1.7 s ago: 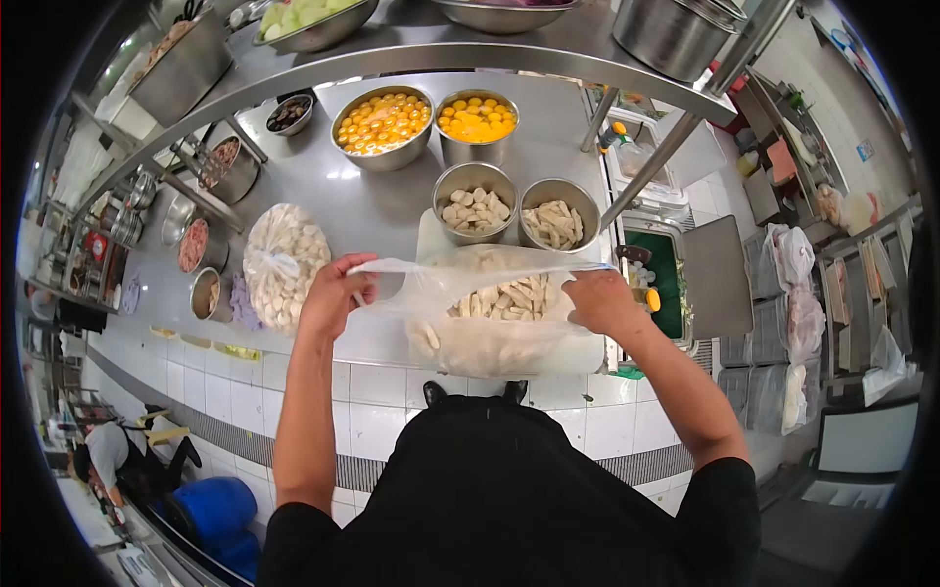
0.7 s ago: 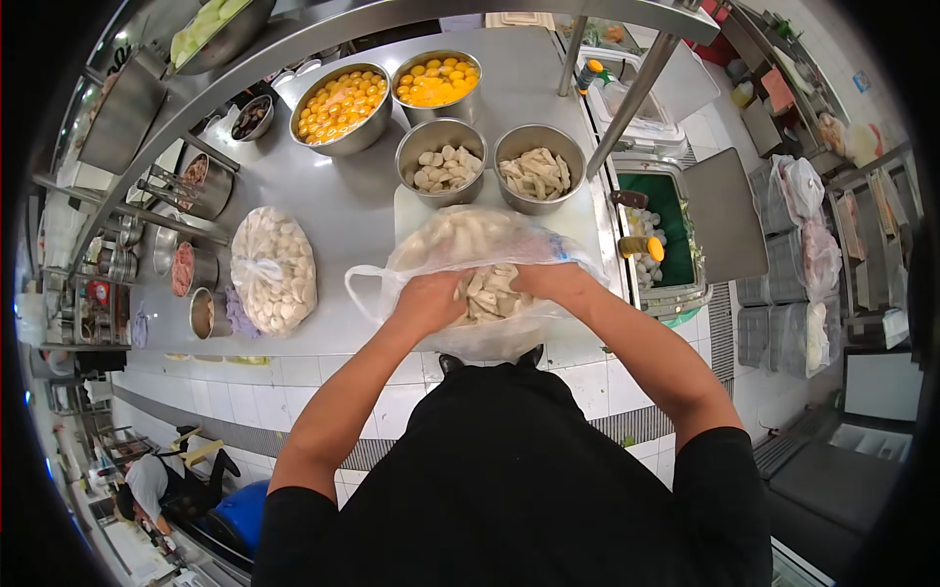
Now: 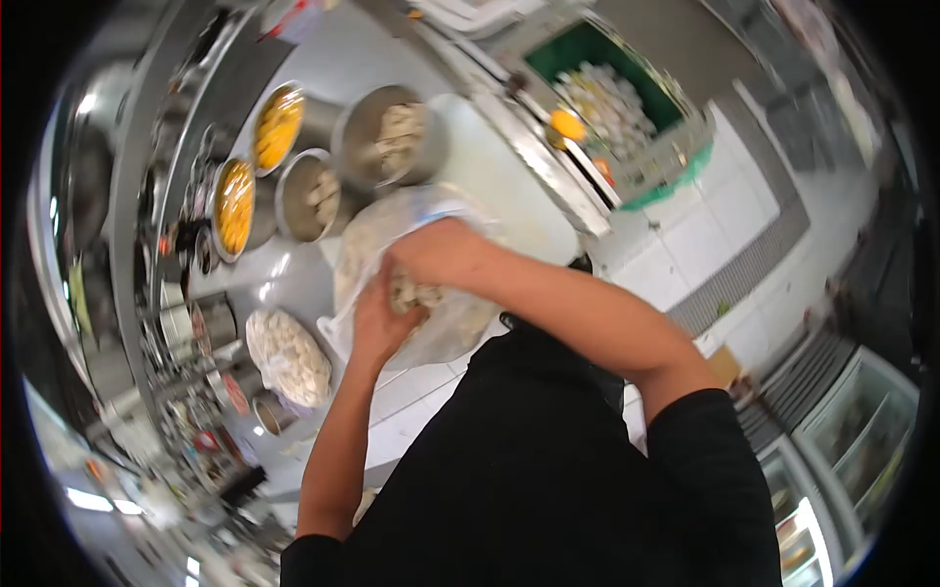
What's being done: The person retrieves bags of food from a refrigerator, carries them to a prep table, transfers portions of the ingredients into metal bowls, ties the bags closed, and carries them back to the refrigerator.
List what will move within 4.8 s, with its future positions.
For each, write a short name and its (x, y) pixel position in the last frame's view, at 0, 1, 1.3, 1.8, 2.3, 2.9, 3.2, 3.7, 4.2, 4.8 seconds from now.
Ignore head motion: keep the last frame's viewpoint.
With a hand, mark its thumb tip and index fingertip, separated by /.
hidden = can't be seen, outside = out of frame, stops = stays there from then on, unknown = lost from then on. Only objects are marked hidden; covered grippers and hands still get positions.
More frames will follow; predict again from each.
left hand: (423, 311)/(390, 256) (420, 299)/(399, 251) (418, 301)/(396, 251) (392, 311)/(360, 276) (410, 322)/(365, 275) (402, 326)/(382, 281) (441, 334)/(450, 295) (395, 263)/(384, 236) (393, 239)/(385, 231) (387, 236)/(387, 231)
right hand: (413, 275)/(403, 259) (387, 274)/(385, 267) (392, 267)/(392, 265) (429, 249)/(423, 239) (437, 278)/(417, 249) (422, 263)/(402, 222) (423, 269)/(403, 227) (414, 298)/(383, 246) (406, 263)/(395, 236) (408, 264)/(391, 231)

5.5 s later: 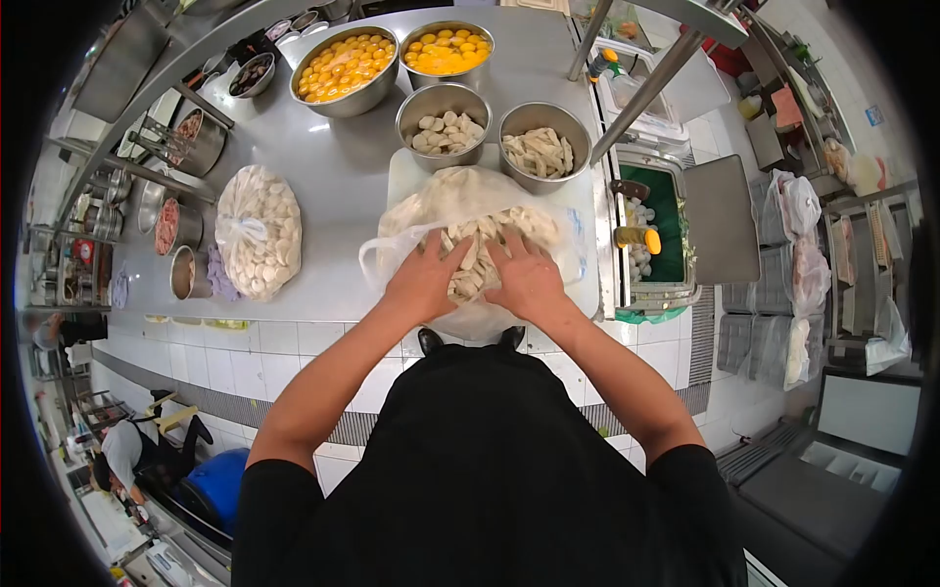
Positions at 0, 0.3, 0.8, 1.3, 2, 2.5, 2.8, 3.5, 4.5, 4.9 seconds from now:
translucent plastic bag of pale food strips: (473, 252) (468, 249) (469, 253) (480, 253) (480, 253) (480, 253) (480, 253) (374, 247) (318, 229) (318, 229)
steel bowl of pale food strips: (543, 145) (543, 145) (543, 145) (543, 145) (543, 145) (546, 141) (541, 160) (532, 132) (521, 158) (506, 227)
steel bowl of round pale slices: (444, 126) (444, 126) (444, 126) (444, 126) (444, 126) (441, 115) (430, 150) (420, 145) (420, 145) (431, 140)
handful of pale food strips: hidden hidden (472, 255) (462, 230) (505, 115) hidden hidden hidden hidden hidden
left hand: (450, 295)/(466, 240) (458, 282)/(468, 229) (457, 278)/(467, 237) (461, 248)/(460, 212) (513, 79)/(509, 80) (442, 149)/(424, 135) (427, 195)/(410, 181) (224, 221)/(230, 219) (263, 298)/(253, 283) (408, 181)/(405, 158)
right hand: (494, 282)/(494, 236) (482, 269)/(484, 223) (487, 266)/(483, 228) (488, 240)/(484, 215) (609, 98)/(606, 97) (580, 152)/(591, 158) (573, 176)/(576, 189) (468, 152)/(457, 161) (528, 149)/(543, 136) (497, 278)/(511, 268)

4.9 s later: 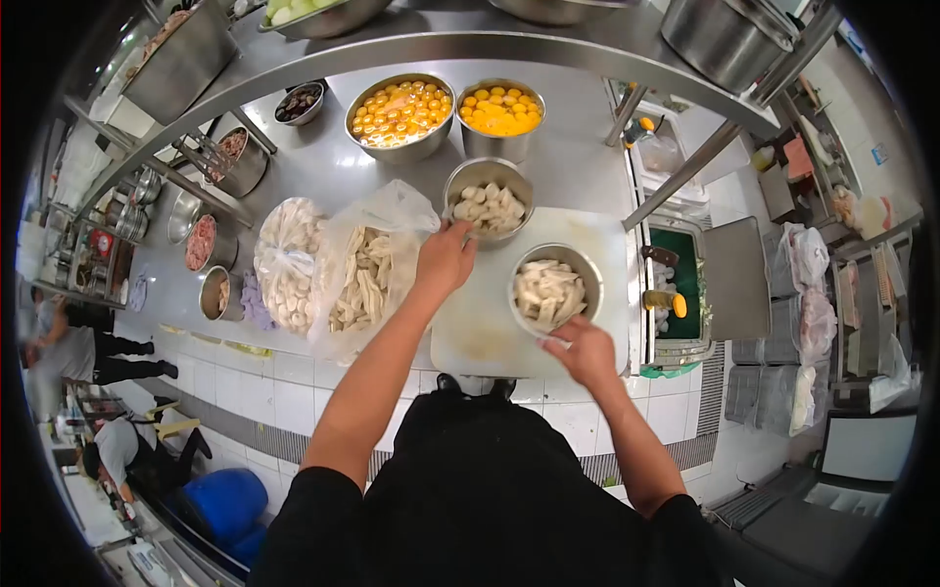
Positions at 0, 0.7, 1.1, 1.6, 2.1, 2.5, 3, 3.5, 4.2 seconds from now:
steel bowl of pale food strips: (555, 291) (517, 298) stops
left hand: (468, 240)/(465, 216) (372, 215)/(392, 178) (372, 225)/(389, 208) (348, 253)/(357, 247) (388, 260)/(409, 210) (382, 257)/(403, 224) (387, 245)/(395, 230) (365, 266)/(377, 240) (377, 236)/(385, 214)
right hand: (545, 337)/(556, 328) (369, 282)/(366, 276) (435, 249)/(445, 242) (414, 295)/(431, 269) (407, 299)/(421, 265) (395, 295)/(424, 252) (388, 258)/(412, 232) (382, 278)/(414, 249) (393, 252)/(402, 232)

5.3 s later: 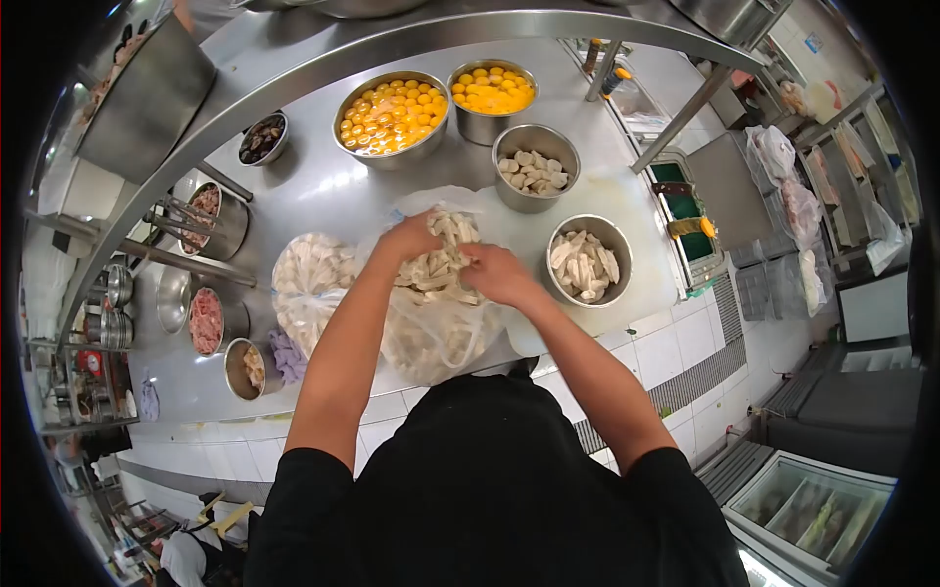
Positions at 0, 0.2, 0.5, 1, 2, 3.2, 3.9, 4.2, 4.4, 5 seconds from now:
handful of pale food strips: hidden (435, 245) (426, 236) (430, 221) (602, 216) hidden hidden hidden hidden hidden
handful of pale food strips: hidden hidden hidden hidden hidden hidden (444, 280) (456, 274) (454, 264) (513, 215)
left hand: (443, 240)/(434, 213) (426, 256)/(426, 222) (425, 244)/(433, 215) (430, 215)/(427, 214) (599, 204)/(591, 203) (440, 291)/(448, 262) (437, 294)/(441, 250) (444, 293)/(442, 260) (447, 273)/(450, 250) (421, 217)/(422, 204)
right hand: (465, 270)/(464, 256) (449, 241)/(451, 222) (437, 256)/(428, 217) (424, 226)/(425, 205) (613, 217)/(608, 196) (470, 298)/(456, 259) (464, 289)/(455, 257) (466, 278)/(463, 261) (459, 268)/(454, 255) (518, 226)/(511, 210)

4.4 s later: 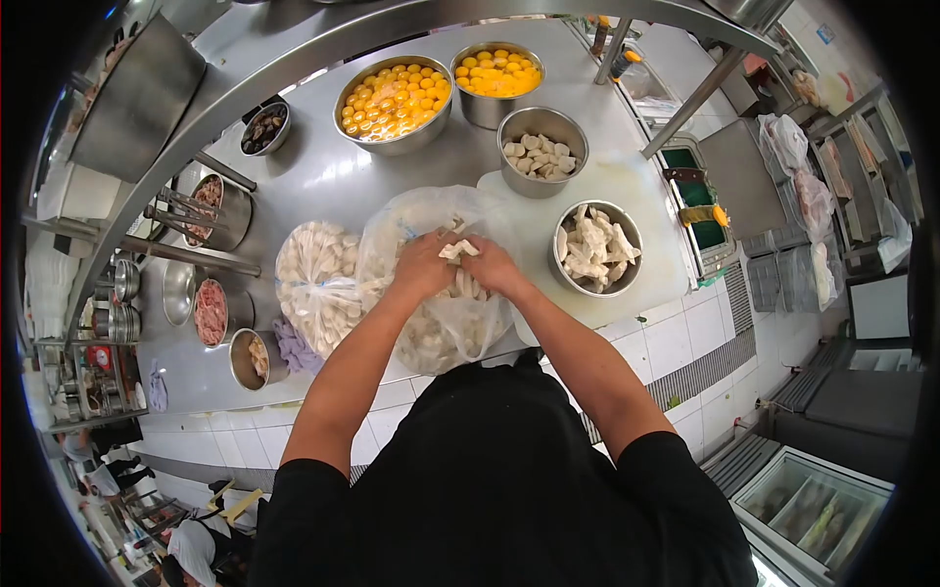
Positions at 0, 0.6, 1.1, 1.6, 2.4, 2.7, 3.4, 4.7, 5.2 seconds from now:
handful of pale food strips: (458, 251) (517, 200) (571, 222) (603, 234) hidden hidden hidden hidden hidden
left hand: (452, 260)/(454, 237) (423, 203)/(424, 190) (576, 179)/(576, 175) (609, 248)/(612, 219) (616, 239)/(606, 201) (586, 221)/(578, 200) (461, 272)/(470, 254) (618, 211)/(619, 191) (613, 203)/(601, 173)
right hand: (464, 254)/(459, 241) (522, 212)/(516, 195) (623, 230)/(625, 210) (621, 245)/(622, 218) (626, 247)/(642, 222) (619, 235)/(638, 203) (614, 223)/(630, 203) (645, 200)/(634, 194) (661, 194)/(646, 189)

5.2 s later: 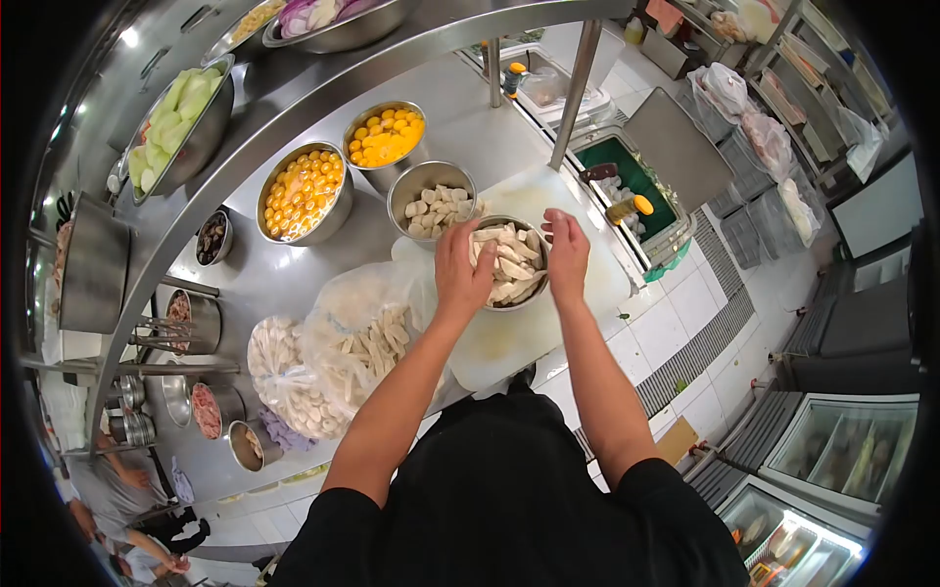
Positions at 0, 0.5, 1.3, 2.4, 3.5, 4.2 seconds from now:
steel bowl of pale food strips: (507, 263) (502, 257) (507, 258) (502, 263) (483, 268) (224, 290)
left hand: (497, 243)/(478, 217) (487, 270)/(451, 237) (527, 288)/(527, 240) (509, 311)/(491, 251) (449, 293)/(451, 300) (225, 303)/(226, 304)
right hand: (554, 212)/(541, 211) (489, 215)/(485, 195) (520, 208)/(510, 184) (537, 294)/(525, 271) (591, 251)/(593, 232) (580, 320)/(580, 308)

